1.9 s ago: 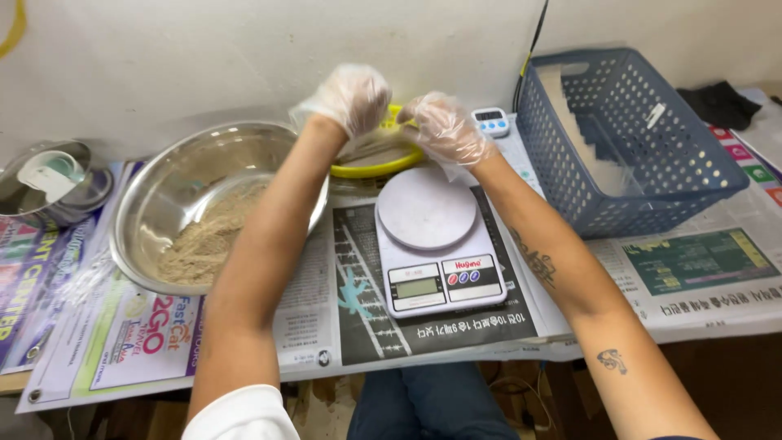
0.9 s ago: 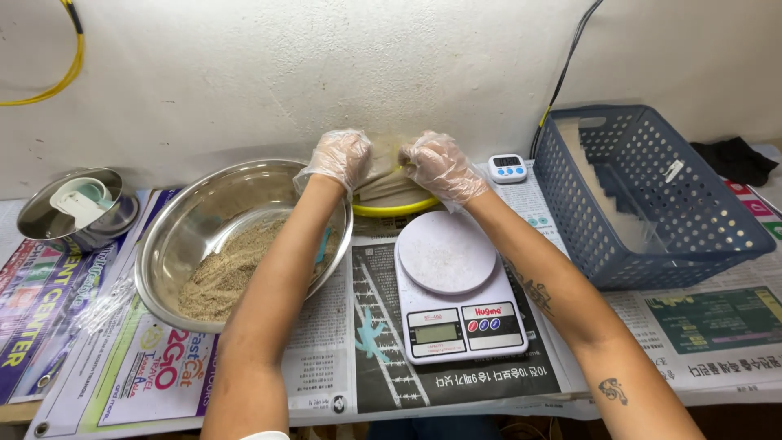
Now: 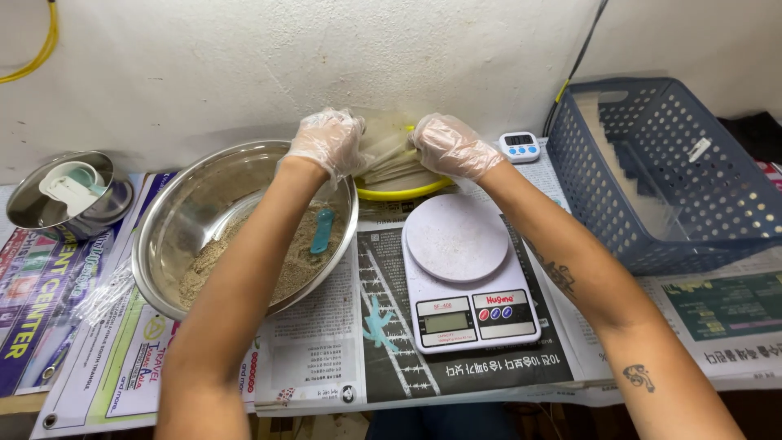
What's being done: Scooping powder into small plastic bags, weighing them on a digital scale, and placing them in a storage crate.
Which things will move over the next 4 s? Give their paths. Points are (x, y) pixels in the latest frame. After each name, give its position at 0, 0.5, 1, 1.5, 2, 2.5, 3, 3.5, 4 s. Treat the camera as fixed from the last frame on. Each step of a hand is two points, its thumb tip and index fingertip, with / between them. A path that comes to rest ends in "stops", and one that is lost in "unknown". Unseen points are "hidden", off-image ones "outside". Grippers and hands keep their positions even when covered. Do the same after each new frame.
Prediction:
small clear plastic bag: hidden (420, 149) (427, 161) (422, 143) (444, 209) (433, 212) (426, 219) (431, 229) (426, 231)
left hand: (362, 157)/(359, 136) (407, 229)/(404, 197) (426, 204)/(422, 197) (422, 214)/(418, 209) (435, 215)/(421, 195) (423, 200)/(417, 203) (424, 207)/(419, 211) (426, 210)/(421, 212) (421, 213)/(417, 220)
right hand: (411, 157)/(419, 148) (403, 162)/(414, 151) (427, 148)/(416, 145) (419, 115)/(422, 118) (457, 201)/(459, 201) (455, 219)/(454, 215) (478, 179)/(460, 193) (433, 217)/(438, 215) (427, 228)/(431, 227)

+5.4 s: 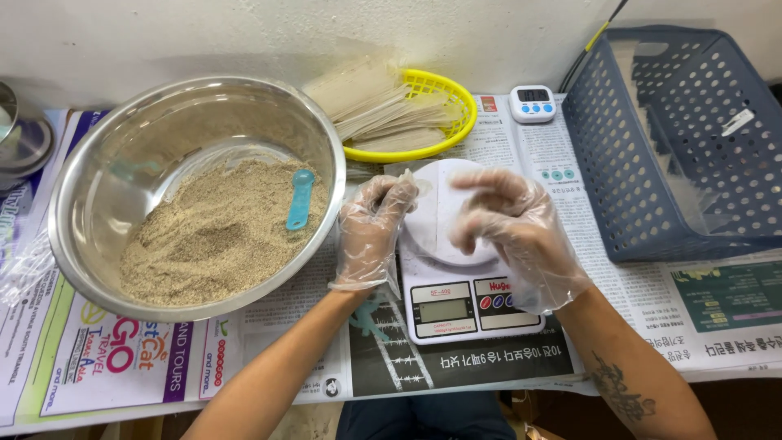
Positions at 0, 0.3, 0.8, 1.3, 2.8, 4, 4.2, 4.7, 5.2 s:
small clear plastic bag: (419, 205) (432, 186) (443, 169) (421, 187) (444, 219) (448, 190) (442, 186) (442, 189) (439, 183)
left hand: (412, 184)/(413, 196) (428, 170)/(431, 177) (438, 148)/(439, 170) (406, 139)/(415, 164) (438, 186)/(442, 196) (452, 194)/(431, 155) (451, 195)/(429, 158) (460, 196)/(434, 159) (439, 184)/(419, 154)
right hand: (473, 215)/(458, 204) (376, 307)/(344, 274) (431, 245)/(420, 238) (577, 250)/(586, 241) (450, 194)/(450, 199) (455, 165)/(463, 161) (450, 173)/(455, 167) (440, 166)/(447, 158) (437, 182)/(458, 164)

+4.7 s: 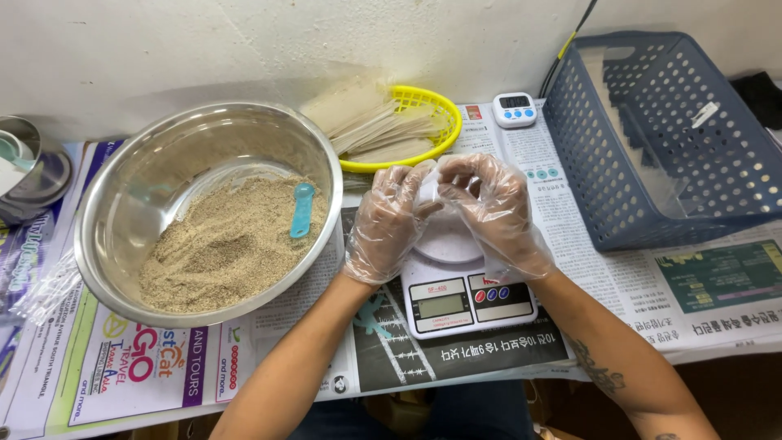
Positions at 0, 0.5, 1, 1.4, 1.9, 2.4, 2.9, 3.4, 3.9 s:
small clear plastic bag: (433, 196) (429, 190) (426, 208) (418, 208) (435, 211) (441, 213) (390, 189) (202, 133) (207, 148)
left hand: (449, 201)/(424, 169) (430, 191)/(409, 165) (430, 194)/(415, 167) (425, 194)/(420, 189) (437, 201)/(438, 189) (435, 195)/(436, 200) (385, 202)/(383, 176) (212, 136)/(143, 152) (226, 151)/(158, 136)
right hand: (429, 174)/(435, 167) (427, 189)/(445, 172) (426, 204)/(427, 193) (404, 221)/(407, 205) (416, 221)/(409, 198) (428, 257)/(410, 244) (395, 251)/(375, 224) (292, 225)/(272, 199) (292, 172)/(279, 190)

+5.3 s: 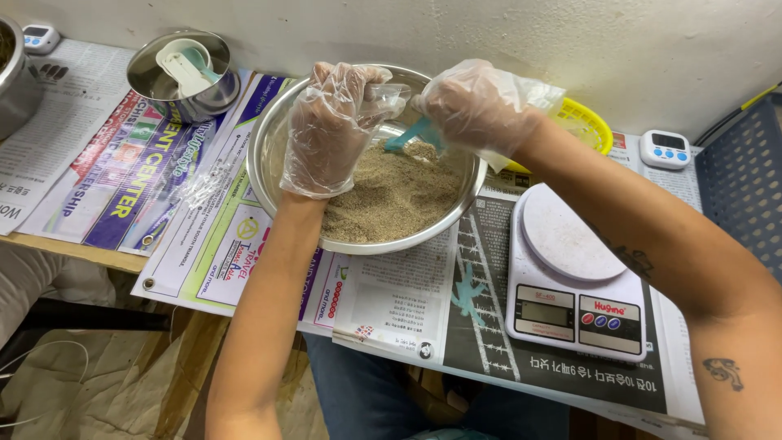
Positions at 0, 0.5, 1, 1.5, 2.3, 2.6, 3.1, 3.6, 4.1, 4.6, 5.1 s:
small clear plastic bag: (389, 100) (388, 106) (391, 106) (391, 111) (385, 102) (374, 107) (365, 90) (373, 89) (374, 92) (367, 97) (334, 91)
blue plastic measuring scoop: (412, 134) (417, 127) (409, 126) (441, 151) (462, 83) (420, 75) (434, 72) (437, 151) (447, 111) (417, 51) (428, 11)
left hand: (396, 107)/(352, 70) (399, 98)/(369, 77) (404, 102)/(373, 79) (401, 105)/(375, 94) (403, 114)/(364, 83) (412, 119)/(374, 90) (385, 103)/(366, 91) (388, 110)/(370, 85) (394, 111)/(374, 93) (394, 114)/(369, 84) (326, 75)/(357, 66)
right hand: (430, 89)/(446, 111) (424, 94)/(455, 114) (421, 109)/(439, 123) (438, 118)/(470, 153) (509, 48)/(494, 68) (474, 44)/(455, 50) (479, 45)/(481, 30) (427, 118)/(455, 146) (477, 72)/(458, 86) (469, 20)/(443, 5) outside/(494, 34)

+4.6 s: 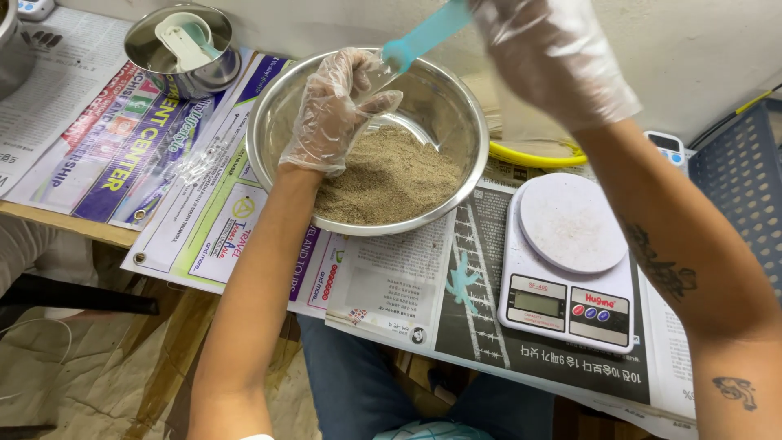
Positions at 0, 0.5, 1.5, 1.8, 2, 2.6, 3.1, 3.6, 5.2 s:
small clear plastic bag: (373, 78) (340, 69) (366, 49) (384, 91) (392, 95) (392, 82) (383, 70) (378, 71) (367, 37)
blue plastic measuring scoop: (425, 35) outside (421, 113) (421, 119) (430, 125) (456, 76) (437, 30) (427, 14) (446, 141)
left hand: (399, 97)/(375, 66) (334, 50)/(364, 46) (394, 48)/(376, 34) (404, 112)/(381, 81) (407, 111)/(383, 84) (410, 107)/(385, 78) (410, 87)/(384, 82) (392, 57)/(397, 66) (343, 19)/(403, 48)
right hand: (480, 4)/outside outside/(504, 20) (421, 93)/(438, 117) (425, 98)/(438, 119) (456, 118)/(432, 114) (500, 43)/(473, 53) outside outside/(466, 0) (465, 123)/(466, 137)

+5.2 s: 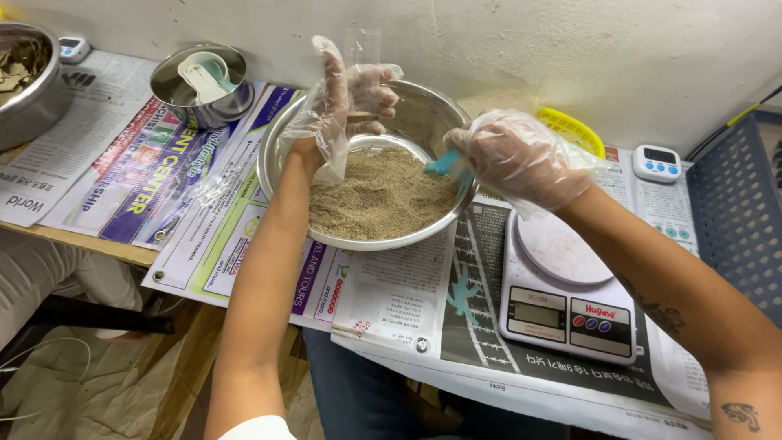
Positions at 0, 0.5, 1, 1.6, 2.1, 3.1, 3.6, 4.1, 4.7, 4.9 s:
small clear plastic bag: (363, 71) (383, 73) (571, 155) (576, 205) (574, 210) (581, 212) (581, 217) stops
blue plastic measuring scoop: (442, 163) (439, 186) stops
left hand: (339, 58)/(398, 79) (378, 77)/(407, 83) (577, 134)/(581, 119) (584, 191)/(579, 187) (584, 199)/(566, 196) (563, 200)/(560, 197) (569, 197)/(562, 195) (593, 220)/(585, 197) (553, 202)/(546, 195) (555, 200)/(546, 194)
right hand: (458, 146)/(459, 158) (466, 178)/(473, 172) (560, 166)/(554, 155) (655, 186)/(639, 167) (597, 200)/(593, 201) (610, 196)/(604, 174) (601, 202)/(614, 167) (597, 216)/(582, 206) (610, 199)/(617, 173) (599, 203)/(604, 183)

